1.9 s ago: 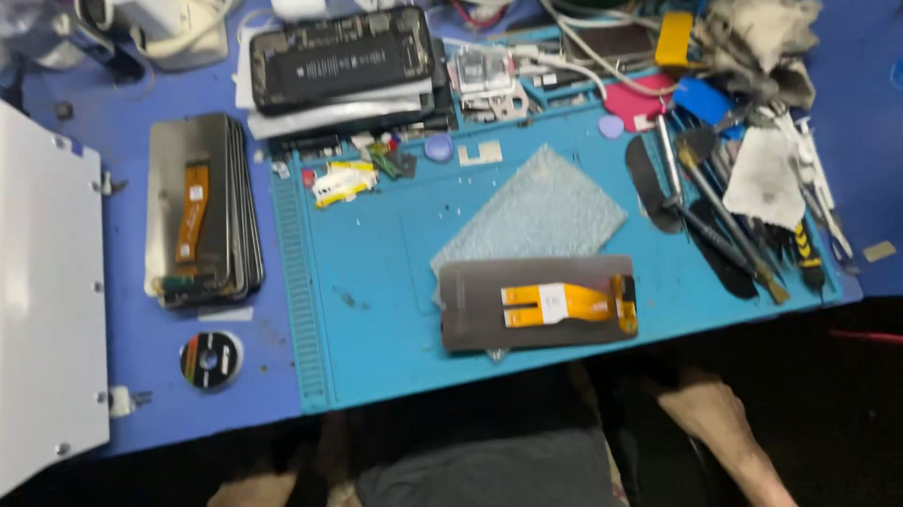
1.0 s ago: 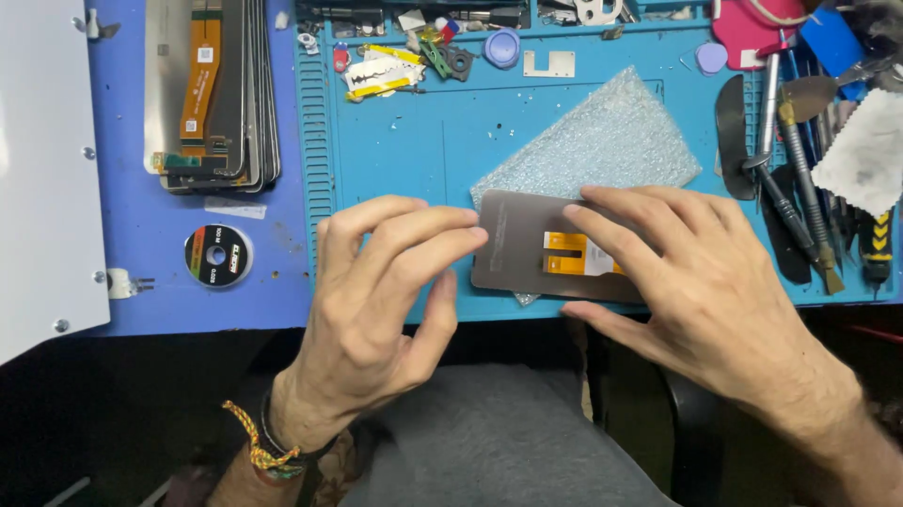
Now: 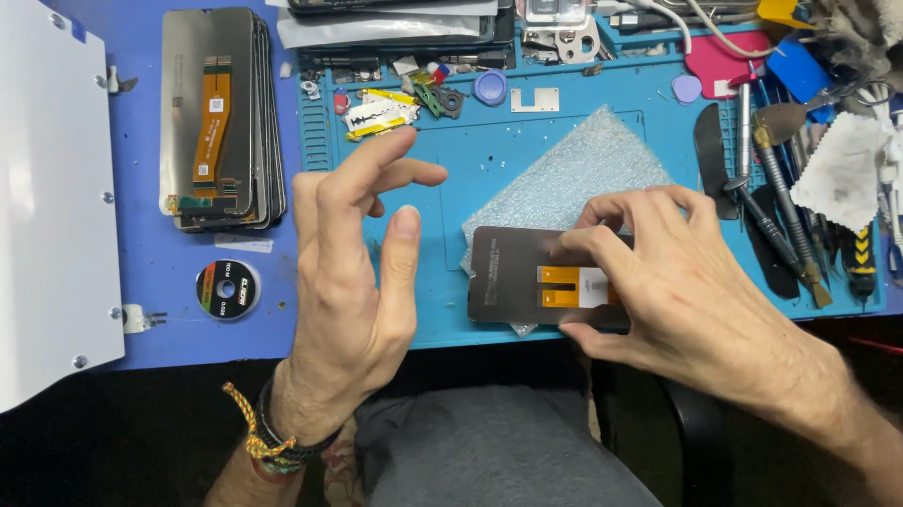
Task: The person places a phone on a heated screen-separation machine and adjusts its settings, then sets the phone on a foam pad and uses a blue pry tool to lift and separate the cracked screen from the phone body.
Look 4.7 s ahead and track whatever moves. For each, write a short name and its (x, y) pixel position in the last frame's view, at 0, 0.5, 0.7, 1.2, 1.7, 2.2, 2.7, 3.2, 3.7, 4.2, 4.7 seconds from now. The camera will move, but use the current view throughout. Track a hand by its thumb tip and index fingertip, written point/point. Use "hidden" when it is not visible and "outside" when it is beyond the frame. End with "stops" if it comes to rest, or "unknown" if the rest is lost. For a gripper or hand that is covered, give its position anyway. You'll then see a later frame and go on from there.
cracked phone screen with orange flex cable: (571, 279) (561, 321) (554, 330) (555, 356) (607, 356) (731, 294) (674, 279) (573, 261) (555, 304) (571, 264) (541, 242)
white foam pad: (567, 211) (577, 235) (573, 233) (572, 225) (566, 241) (567, 252) (549, 270) (477, 302) stops
left hand: (407, 210)/(397, 143) (453, 248)/(474, 203) (472, 257)/(491, 209) (505, 243)/(507, 193) (489, 245)/(503, 195) (577, 340)/(571, 249) (505, 347)/(538, 266) (511, 221)/(507, 200) (480, 227)/(483, 256) (464, 196)/(479, 202) (408, 150)/(450, 166)
right hand: (574, 334)/(564, 249) (563, 370)/(563, 272) (555, 366)/(551, 283) (545, 370)/(550, 315) (582, 376)/(596, 332) (820, 291)/(703, 248) (791, 289)/(674, 251) (663, 271)/(557, 248) (614, 229)/(591, 196) (603, 192)/(594, 195) (592, 181)/(570, 178)

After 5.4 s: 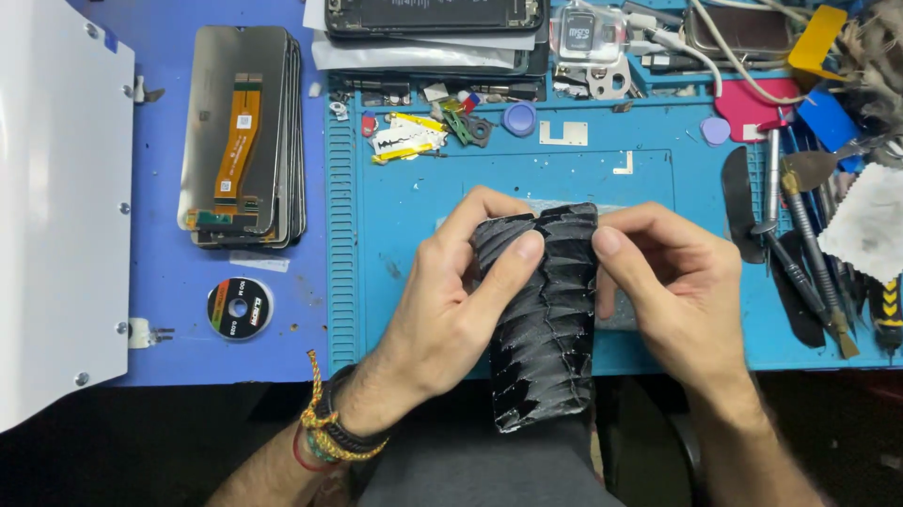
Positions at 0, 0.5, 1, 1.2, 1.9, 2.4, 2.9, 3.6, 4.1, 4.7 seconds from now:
cracked phone screen with orange flex cable: (540, 313) (786, 367) (824, 394) (820, 375) (743, 325) (667, 277) (616, 261) (618, 265) (617, 268) (620, 284)
white foam pad: (543, 263) (543, 263) (539, 272) (535, 274) (539, 292) (569, 336) stops
left hand: (535, 245)/(532, 235) (420, 319)/(388, 258) (506, 353)/(476, 215) (498, 358)/(474, 224) (523, 392)/(482, 259) (533, 385)/(552, 327) (584, 271)/(558, 210) (652, 194)/(622, 183) (663, 193)/(630, 193) (668, 199)/(631, 200)
right hand: (607, 239)/(588, 239) (851, 274)/(803, 294) (866, 284)/(823, 319) (868, 280)/(824, 308) unknown

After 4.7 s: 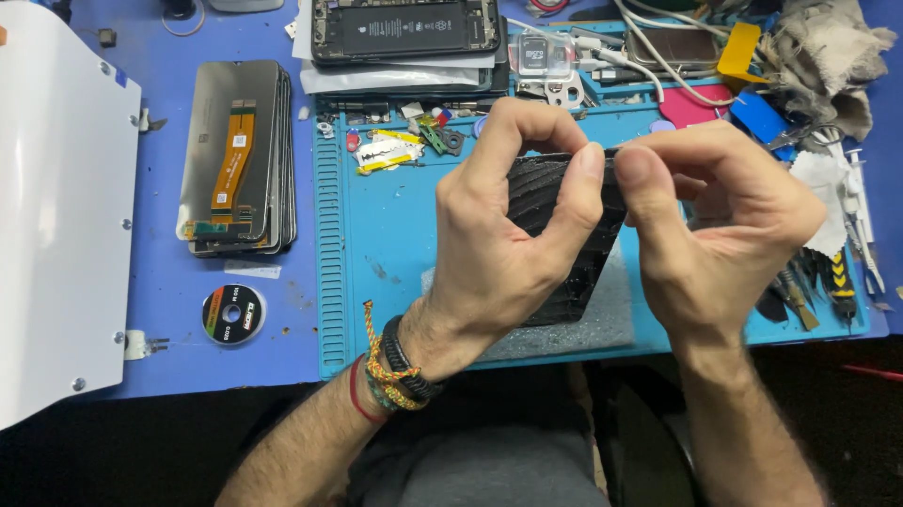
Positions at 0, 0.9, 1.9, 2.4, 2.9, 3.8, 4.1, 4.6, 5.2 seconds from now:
cracked phone screen with orange flex cable: (571, 239) (571, 242) (531, 290) (506, 280) (497, 288) (506, 292) (657, 274) (642, 290) (540, 293)
left hand: (597, 152)/(569, 159) (601, 346)/(526, 192) (474, 357)/(529, 240) (564, 343)/(560, 230) (526, 348)/(513, 220) (423, 364)/(376, 229) (461, 383)/(406, 219) (467, 368)/(445, 230) (504, 365)/(477, 241)
right hand: (659, 153)/(648, 157) (606, 281)/(616, 250) (659, 337)/(669, 269) (839, 311)/(826, 310) (857, 278)/(823, 262) (568, 324)/(550, 241) (660, 320)/(683, 228) (672, 333)/(682, 233) (601, 334)/(588, 243)

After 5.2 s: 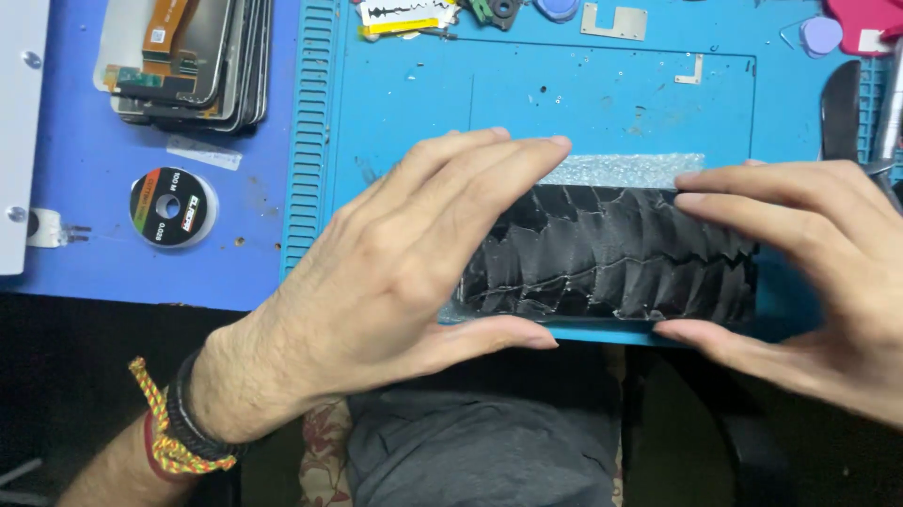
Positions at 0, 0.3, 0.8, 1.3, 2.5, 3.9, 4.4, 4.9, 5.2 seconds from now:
cracked phone screen with orange flex cable: (604, 253) (608, 253) (569, 249) (578, 251) (563, 246) stops
blue plastic pry card: outside outside outside outside hidden (590, 394) (634, 420) (596, 497) outside
left hand: (545, 349)/(546, 146) (521, 324)/(549, 152) (542, 363)/(507, 81) (619, 323)/(640, 196) outside/(754, 454) (566, 398)/(560, 386) (553, 437)/(530, 423) (539, 488)/(548, 478) (552, 475)/(571, 473)
right hand: (676, 322)/(701, 189) (678, 325)/(689, 200) (638, 318)/(650, 188) outside unknown

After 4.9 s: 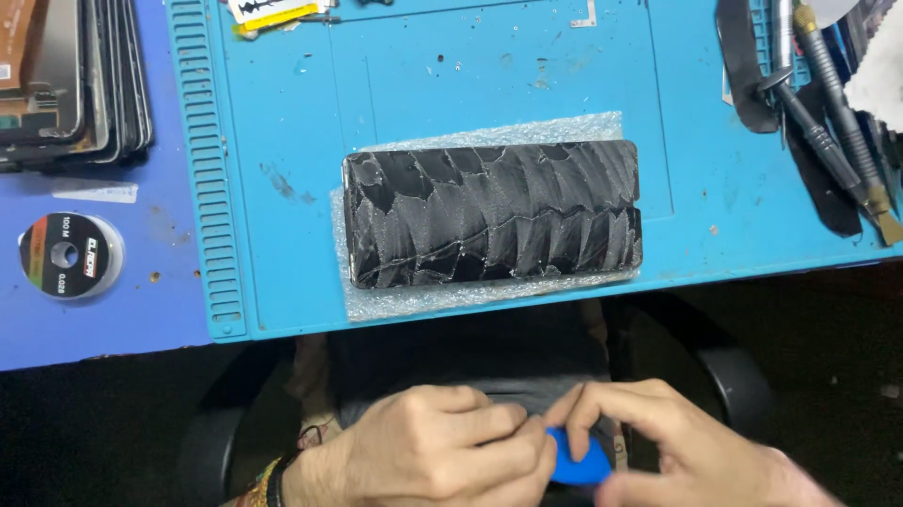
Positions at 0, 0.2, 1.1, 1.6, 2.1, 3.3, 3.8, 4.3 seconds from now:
blue plastic pry card: (576, 458) (581, 467) (561, 424) (589, 427) (609, 396) (753, 150) (751, 173) (748, 194)
left hand: (518, 462)/(524, 450) (522, 446)/(538, 440) (553, 415)/(550, 393) (578, 426)/(531, 434) (544, 417)/(514, 423) (518, 320)/(517, 139) (519, 275)/(525, 119) (550, 268)/(556, 107)
right hand: (586, 489)/(592, 441) (591, 486)/(587, 433) (560, 479)/(559, 404) (635, 460)/(620, 374) (631, 396)/(605, 337) (741, 197)/(751, 167) unknown

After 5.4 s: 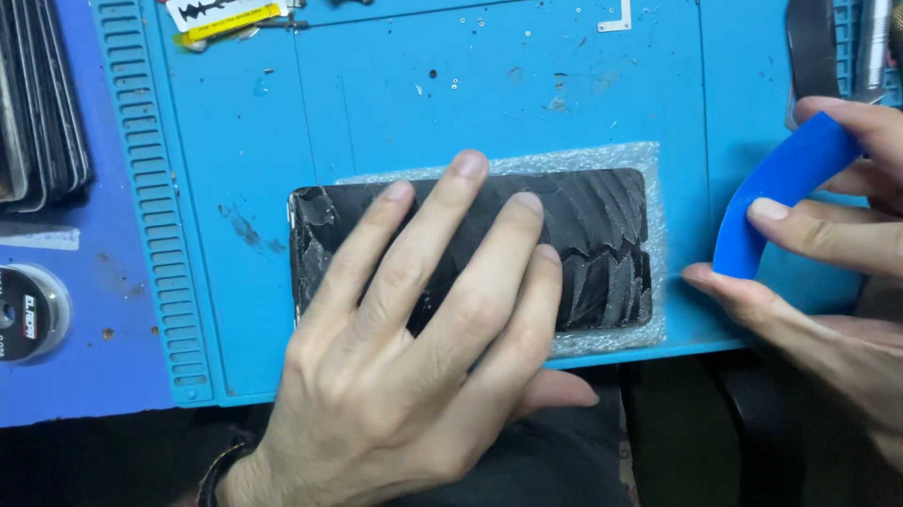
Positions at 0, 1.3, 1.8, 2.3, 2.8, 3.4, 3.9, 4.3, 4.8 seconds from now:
cracked phone screen with orange flex cable: (471, 262) (471, 274) (464, 275) (457, 265) (462, 273) (467, 283) (470, 270) (473, 269) (471, 262)
blue plastic pry card: (773, 186) (823, 225) (785, 307) (864, 310) (781, 272) (769, 244) (769, 238) (760, 231) (754, 231)
left hand: (609, 395)/(558, 262) (576, 326)/(563, 289) (578, 328)/(578, 303) (630, 393)/(582, 305) (589, 325)/(599, 291) (555, 319)/(569, 296) (533, 330)/(562, 298) (541, 316)/(563, 302) (535, 319)/(563, 300)
right hand: (727, 288)/(770, 170) (736, 319)/(738, 215) (816, 275)/(826, 208) (878, 325)/(877, 287) (752, 285)/(754, 253) (777, 322)/(717, 298) (758, 310)/(725, 291) (758, 302)/(720, 273) (752, 296)/(728, 283)

